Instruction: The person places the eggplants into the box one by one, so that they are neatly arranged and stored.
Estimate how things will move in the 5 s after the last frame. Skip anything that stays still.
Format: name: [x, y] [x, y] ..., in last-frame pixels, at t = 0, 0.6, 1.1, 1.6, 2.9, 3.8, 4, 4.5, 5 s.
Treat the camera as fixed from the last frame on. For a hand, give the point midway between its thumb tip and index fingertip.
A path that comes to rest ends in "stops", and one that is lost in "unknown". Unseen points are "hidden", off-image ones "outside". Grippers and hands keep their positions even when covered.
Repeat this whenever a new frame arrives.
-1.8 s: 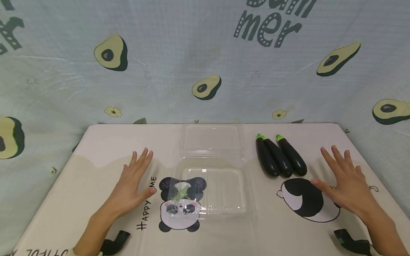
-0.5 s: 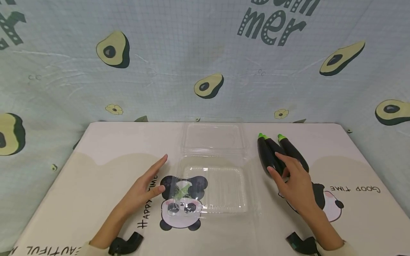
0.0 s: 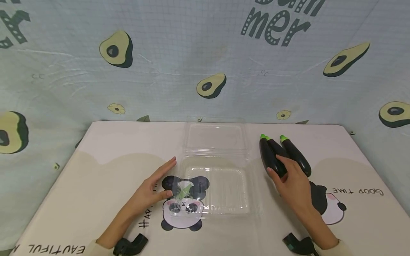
dark purple eggplant with green stem: [269, 157] [269, 157] [270, 157] [270, 158] [268, 161] [276, 147] [276, 146] [266, 143] [253, 145]
left hand: [172, 178] [177, 183] stops
right hand: [270, 164] [267, 167] [267, 168] [268, 168] [267, 166] [277, 155] [276, 152] [267, 150] [256, 153]

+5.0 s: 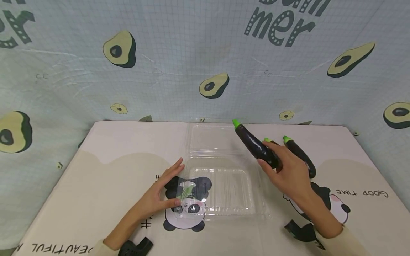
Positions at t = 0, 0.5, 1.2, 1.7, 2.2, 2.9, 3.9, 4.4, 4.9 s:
dark purple eggplant with green stem: [256, 146] [245, 150] [232, 157] [226, 164] [224, 168] [223, 171] stops
right hand: [259, 153] [249, 157] [237, 164] [233, 169] [231, 171] [230, 174] [233, 174] [234, 172] [238, 168]

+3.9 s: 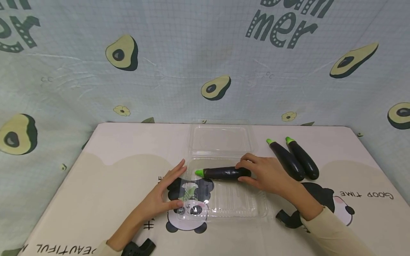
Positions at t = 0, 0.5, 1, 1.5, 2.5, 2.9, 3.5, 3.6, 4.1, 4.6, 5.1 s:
right hand: [235, 175] [236, 174] [240, 170] [256, 161] [288, 159] [289, 162] [287, 164] [286, 165] [286, 167] stops

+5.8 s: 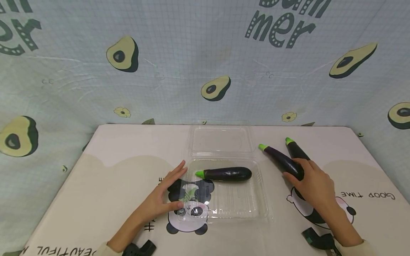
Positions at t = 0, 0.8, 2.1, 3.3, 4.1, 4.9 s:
dark purple eggplant with green stem: [283, 161] [290, 155] [263, 161] [228, 179] [223, 185] [222, 186]
right hand: [287, 167] [294, 162] [269, 166] [235, 182] [229, 187] [228, 188]

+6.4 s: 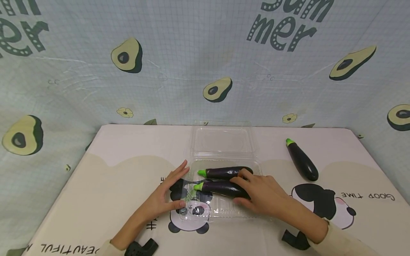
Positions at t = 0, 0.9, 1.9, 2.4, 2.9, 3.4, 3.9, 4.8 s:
right hand: [230, 191] [230, 187] [266, 166] [289, 158] [302, 158] [306, 159] [305, 161] [302, 164]

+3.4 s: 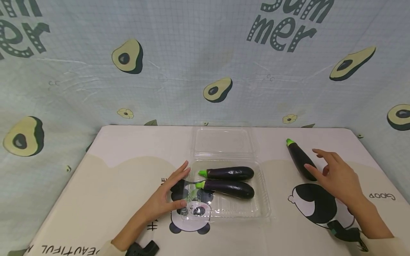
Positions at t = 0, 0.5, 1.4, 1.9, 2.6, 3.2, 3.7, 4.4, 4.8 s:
dark purple eggplant with green stem: [303, 160] [303, 160] [303, 159] [304, 158] [303, 152] [295, 150] [284, 152] [265, 159] [255, 166]
right hand: [306, 159] [305, 161] [303, 164] [304, 162] [304, 157] [296, 155] [286, 158] [267, 165] [257, 170]

